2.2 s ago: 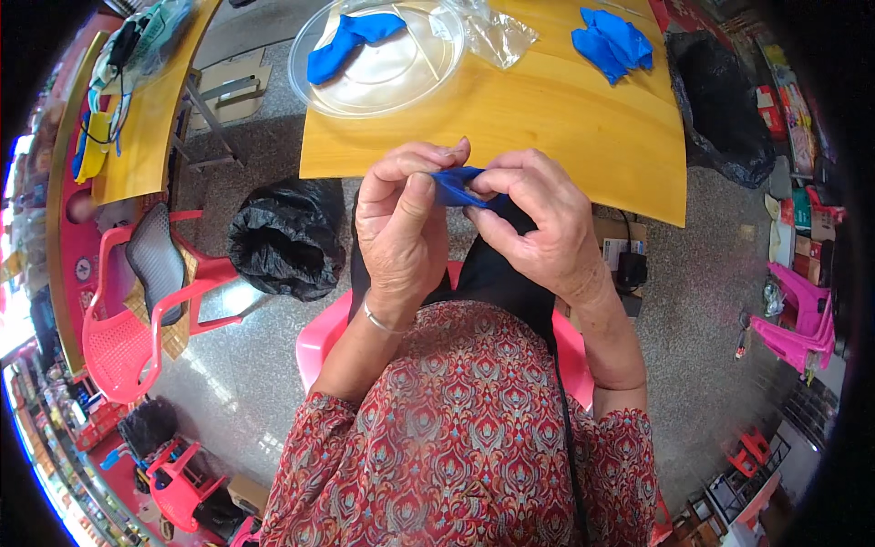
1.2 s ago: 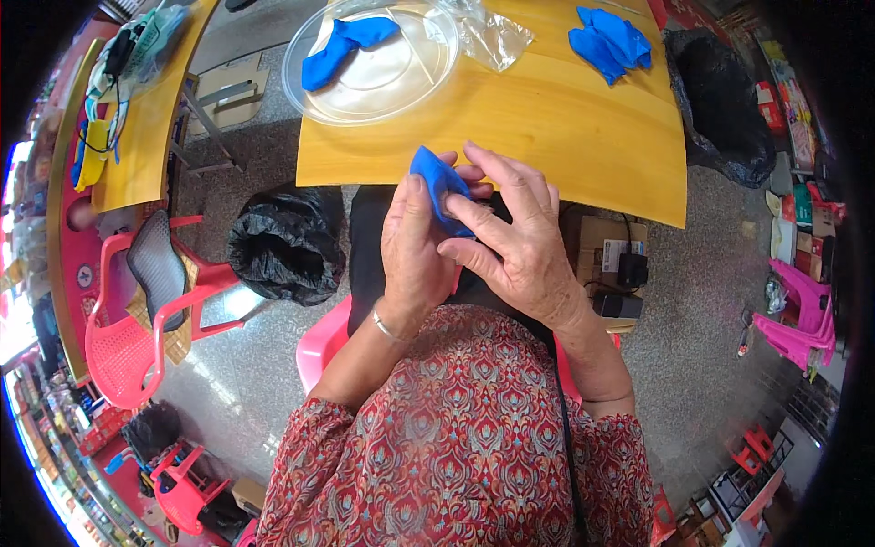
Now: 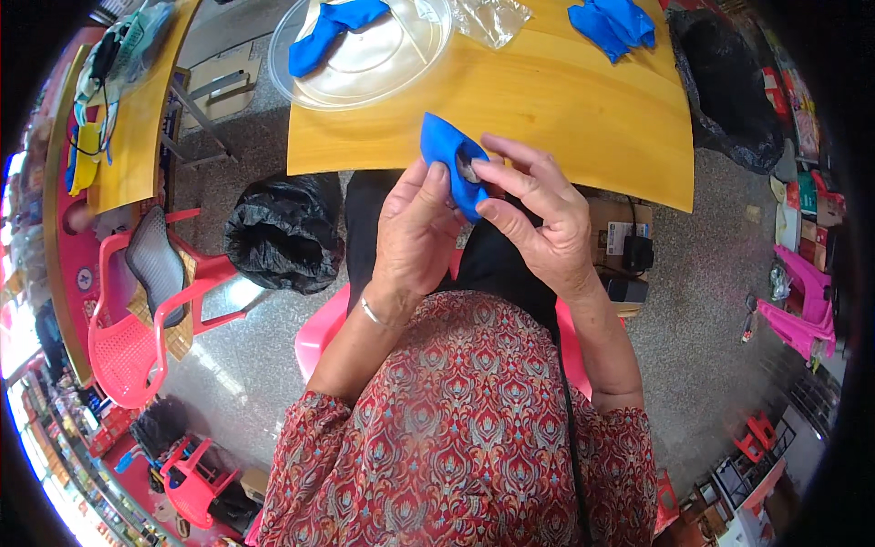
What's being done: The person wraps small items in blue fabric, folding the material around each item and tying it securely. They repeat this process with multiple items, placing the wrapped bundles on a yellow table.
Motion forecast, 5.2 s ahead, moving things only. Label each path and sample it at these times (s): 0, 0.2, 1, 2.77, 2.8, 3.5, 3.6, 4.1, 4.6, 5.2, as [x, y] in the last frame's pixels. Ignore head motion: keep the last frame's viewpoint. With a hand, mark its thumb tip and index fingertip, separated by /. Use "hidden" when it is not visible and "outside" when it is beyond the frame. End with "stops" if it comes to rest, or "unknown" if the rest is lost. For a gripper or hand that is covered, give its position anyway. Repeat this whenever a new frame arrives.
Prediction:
blue fabric pouch: [451, 161] [452, 161] [442, 178] [562, 118] [565, 119] [516, 172] [524, 168] [579, 107] [546, 124] [516, 139]
left hand: [430, 161]/[456, 143] [429, 164]/[458, 141] [425, 173]/[431, 142] [415, 160]/[428, 153] [425, 162]/[439, 156] [517, 190]/[502, 159] [499, 181]/[484, 152] [441, 163]/[442, 152] [535, 132]/[525, 97] [499, 145]/[508, 124]
right hand: [481, 210]/[480, 165] [484, 205]/[494, 174] [493, 202]/[503, 190] [581, 138]/[583, 139] [580, 137]/[584, 139] [535, 163]/[532, 144] [549, 149]/[543, 134] [586, 97]/[584, 94] [559, 94]/[550, 91] [544, 177]/[556, 150]

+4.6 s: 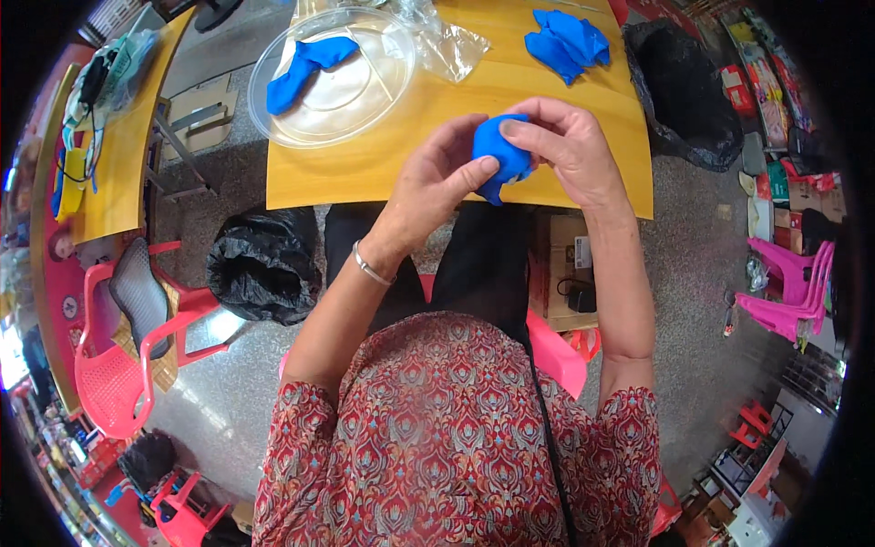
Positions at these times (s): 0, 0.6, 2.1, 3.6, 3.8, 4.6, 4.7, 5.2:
blue fabric pouch: [500, 152] [472, 169] [444, 179] [440, 186] [443, 187] [508, 158] [496, 165] [470, 176]
left hand: [489, 160]/[481, 127] [456, 175]/[465, 155] [446, 189]/[444, 161] [434, 184]/[440, 162] [429, 178]/[441, 161] [436, 181]/[429, 159] [460, 180]/[434, 141] [476, 187]/[474, 170]
right hand: [511, 123]/[504, 120] [497, 201]/[508, 176] [462, 195]/[484, 186] [456, 217]/[476, 183] [452, 218]/[457, 189] [524, 154]/[523, 141] [519, 164]/[512, 150] [492, 169]/[492, 156]

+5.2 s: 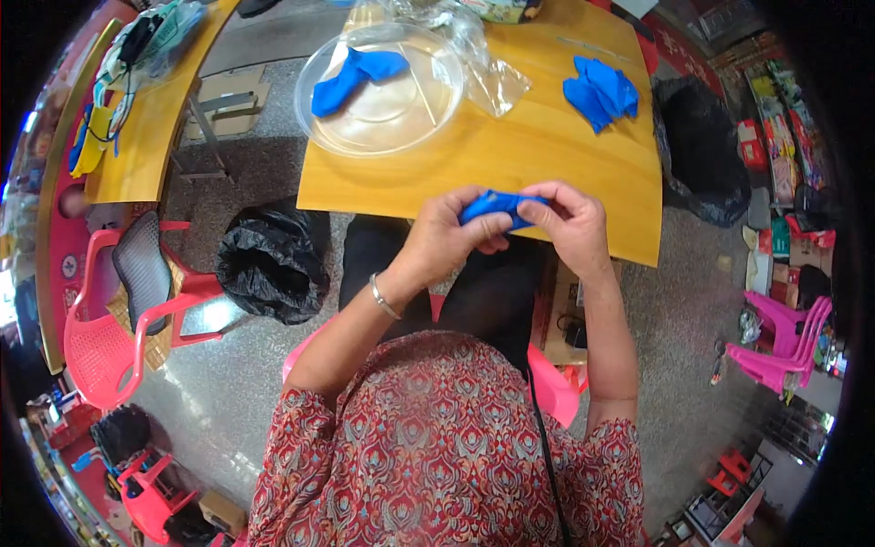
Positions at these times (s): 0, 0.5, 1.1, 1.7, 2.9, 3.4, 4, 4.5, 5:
blue fabric pouch: [500, 209] [509, 203] [504, 217] [625, 134] stops
blue fabric pouch: [379, 64] [379, 64] [379, 64] [379, 64] [379, 64] [379, 64] [379, 64] [375, 67] [435, 98]
small clear packet of dried herbs: hidden hidden [374, 14] [374, 14] [362, 9] [466, 48] [549, 176] stops
left hand: [505, 220]/[504, 203] [491, 199]/[500, 191] [489, 198]/[495, 200] [463, 206]/[467, 199] [425, 207]/[432, 196] [434, 139]/[445, 122] [496, 184]/[484, 167] [404, 177]/[406, 162] [412, 142]/[414, 125]
right hand: [521, 206]/[522, 193] [544, 186]/[541, 168] [513, 211]/[516, 202] [634, 133]/[642, 130] outside [510, 10]/[496, 18] [578, 165]/[584, 157] [392, 71]/[393, 66] [455, 105]/[453, 91]

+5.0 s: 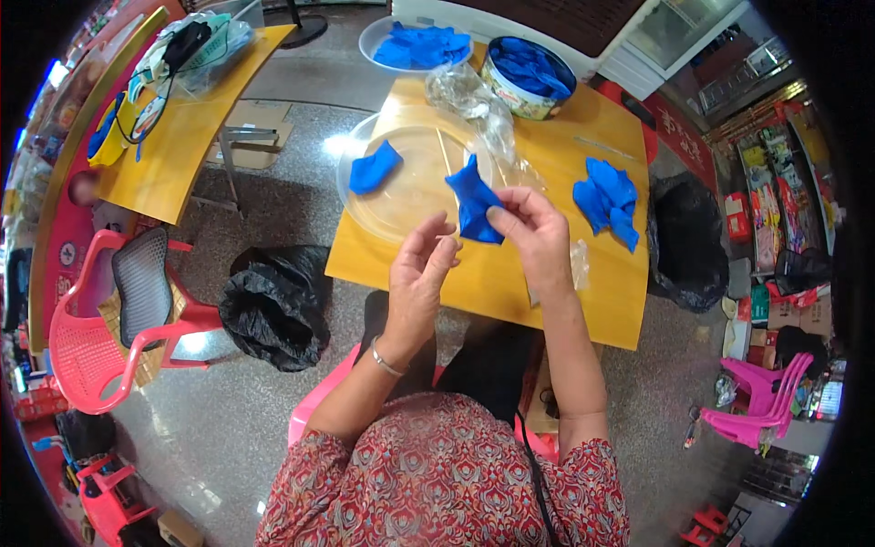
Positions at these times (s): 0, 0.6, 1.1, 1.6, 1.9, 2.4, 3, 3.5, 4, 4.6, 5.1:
blue fabric pouch: [474, 202] [500, 302] [521, 359] [514, 373] [515, 367] [500, 343] [488, 330] [489, 324] [491, 327] [484, 323] [490, 288]
small clear packet of dried herbs: [574, 267] [574, 267] [574, 267] [574, 267] [574, 267] [574, 267] [574, 267] [574, 267] [574, 267] [574, 267] [545, 268]
left hand: [449, 241]/[450, 222] [484, 298]/[492, 298] [477, 368]/[498, 362] [491, 380]/[512, 354] [485, 373]/[517, 359] [481, 349]/[487, 347] [471, 341]/[470, 337] [476, 338]/[473, 335] [477, 335]/[478, 333] [476, 335]/[475, 329] [478, 298]/[478, 295]
right hand: [489, 211]/[489, 196] [521, 317]/[520, 297] [535, 354]/[530, 338] [527, 364]/[520, 350] [527, 346]/[516, 338] [521, 358]/[523, 320] [491, 345]/[512, 309] [494, 339]/[510, 316] [502, 337]/[507, 330] [497, 329]/[501, 321] [530, 271]/[548, 251]

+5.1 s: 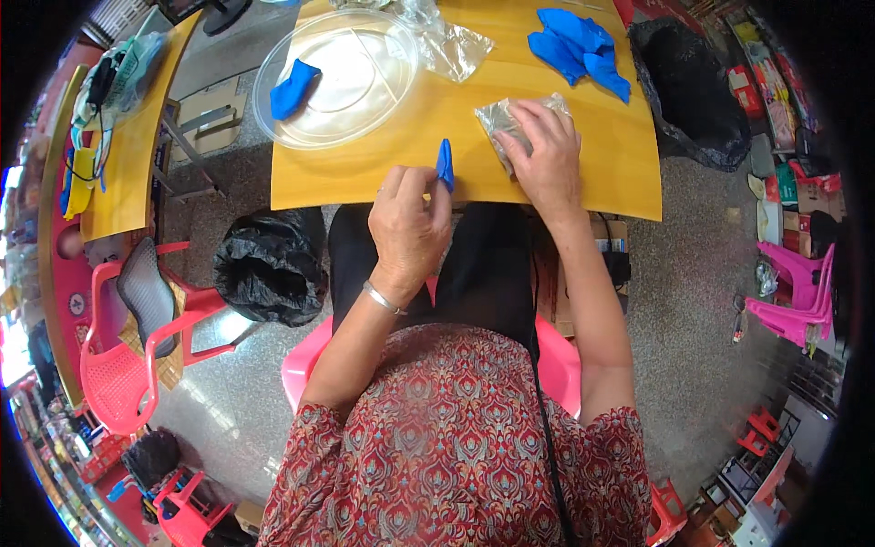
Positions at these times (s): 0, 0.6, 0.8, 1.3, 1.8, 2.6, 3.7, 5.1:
blue fabric pouch: [444, 165] [467, 137] [474, 128] [466, 141] [468, 138] [487, 158] stops
small clear packet of dried herbs: [511, 129] [510, 143] [502, 169] [491, 156] [498, 165] [490, 198] [497, 192] [508, 179]
left hand: [435, 182]/[432, 178] [467, 150]/[461, 149] [472, 148]/[470, 142] [464, 158]/[462, 150] [470, 156]/[471, 148] [465, 166]/[464, 139] [467, 173]/[472, 148] [465, 169]/[471, 139]
right hand: [496, 139]/[512, 111] [504, 149]/[511, 125] [499, 176]/[501, 149] [497, 171]/[497, 154] [493, 171]/[497, 160] [496, 202]/[497, 193] [500, 191]/[497, 177] [495, 175]/[507, 166]

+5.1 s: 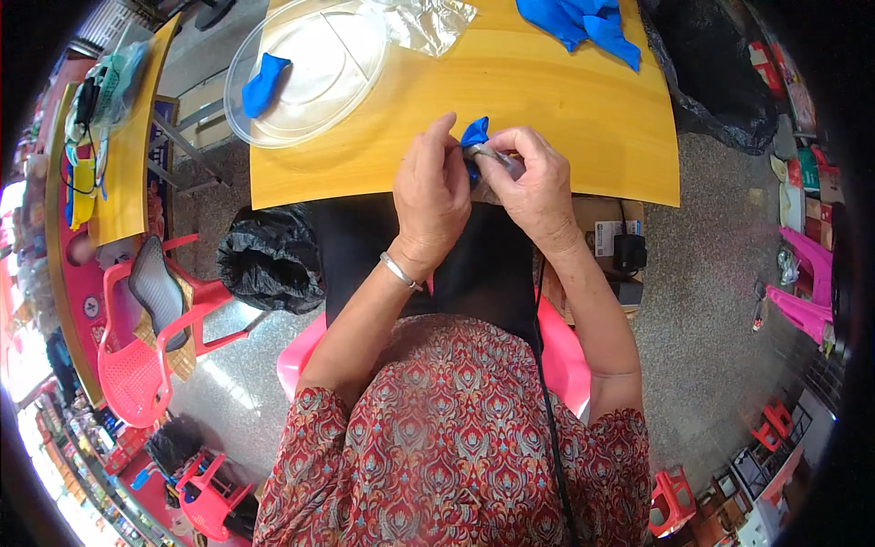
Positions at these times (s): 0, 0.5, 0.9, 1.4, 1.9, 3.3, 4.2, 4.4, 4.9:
blue fabric pouch: [474, 139] [483, 139] [490, 134] [489, 134] [463, 166] [424, 192] [439, 213] [436, 213] [447, 220]
small clear packet of dried herbs: [494, 164] [500, 159] [508, 155] [511, 154] [497, 166] [475, 212] [486, 224] [481, 225] [488, 221]
left hand: [450, 154]/[450, 120] [465, 164]/[471, 135] [463, 147]/[460, 134] [473, 174]/[473, 165] [441, 151]/[446, 124] [406, 201]/[453, 169] [443, 245]/[475, 221] [421, 216]/[466, 209] [439, 233]/[471, 245]
right hand: [483, 159]/[496, 148] [487, 152]/[492, 122] [493, 132]/[508, 115] [496, 127]/[507, 111] [469, 154]/[488, 126] [444, 257]/[441, 197] [467, 236]/[468, 195] [464, 237]/[466, 197] [467, 234]/[466, 186]

